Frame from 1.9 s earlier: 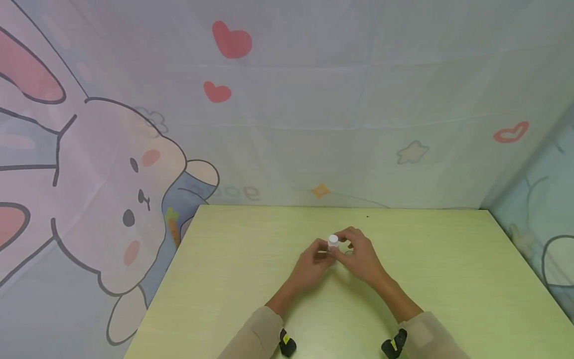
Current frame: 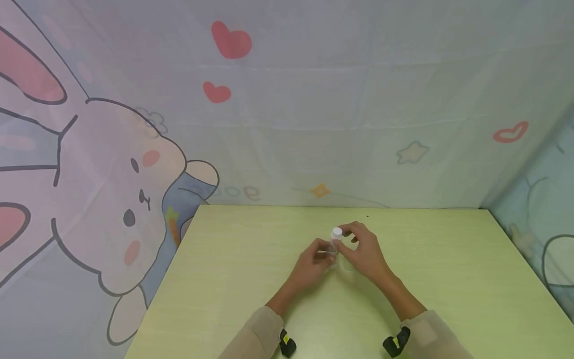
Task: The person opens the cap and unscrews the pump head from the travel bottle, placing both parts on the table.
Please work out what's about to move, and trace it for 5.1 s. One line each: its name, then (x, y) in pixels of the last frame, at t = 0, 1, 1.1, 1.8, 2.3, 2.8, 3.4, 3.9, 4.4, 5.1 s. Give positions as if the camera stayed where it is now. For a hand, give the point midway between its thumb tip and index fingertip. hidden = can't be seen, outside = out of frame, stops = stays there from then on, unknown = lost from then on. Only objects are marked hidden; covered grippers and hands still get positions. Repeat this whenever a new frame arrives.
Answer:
white pump head: (336, 235) (340, 231) (341, 230) (346, 229) (350, 230) (352, 231) (357, 234) (359, 237) (362, 240) (363, 245)
right hand: (331, 232) (335, 229) (335, 228) (340, 227) (344, 228) (347, 228) (350, 230) (353, 233) (355, 235) (357, 240)

